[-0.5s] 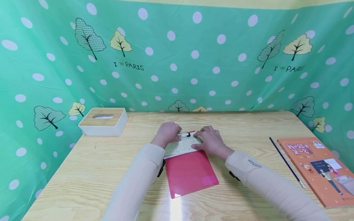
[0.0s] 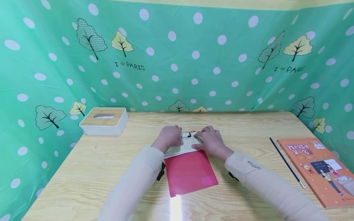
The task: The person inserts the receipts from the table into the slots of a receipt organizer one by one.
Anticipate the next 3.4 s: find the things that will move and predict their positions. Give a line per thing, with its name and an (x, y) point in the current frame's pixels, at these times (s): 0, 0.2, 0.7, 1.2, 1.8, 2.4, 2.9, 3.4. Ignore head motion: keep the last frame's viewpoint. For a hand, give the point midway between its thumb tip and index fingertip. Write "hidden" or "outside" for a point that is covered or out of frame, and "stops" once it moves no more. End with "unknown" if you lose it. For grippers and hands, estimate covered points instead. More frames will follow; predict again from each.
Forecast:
red clipboard with metal clip: (188, 163) (188, 163) (189, 163) (195, 161) (198, 160) stops
white printed paper receipt: (183, 145) (183, 144) (184, 144) (191, 144) (194, 143) stops
left hand: (178, 139) (178, 141) (171, 146) (176, 144) (181, 142) stops
right hand: (192, 143) (192, 143) (194, 145) (202, 145) (200, 136) (189, 136) stops

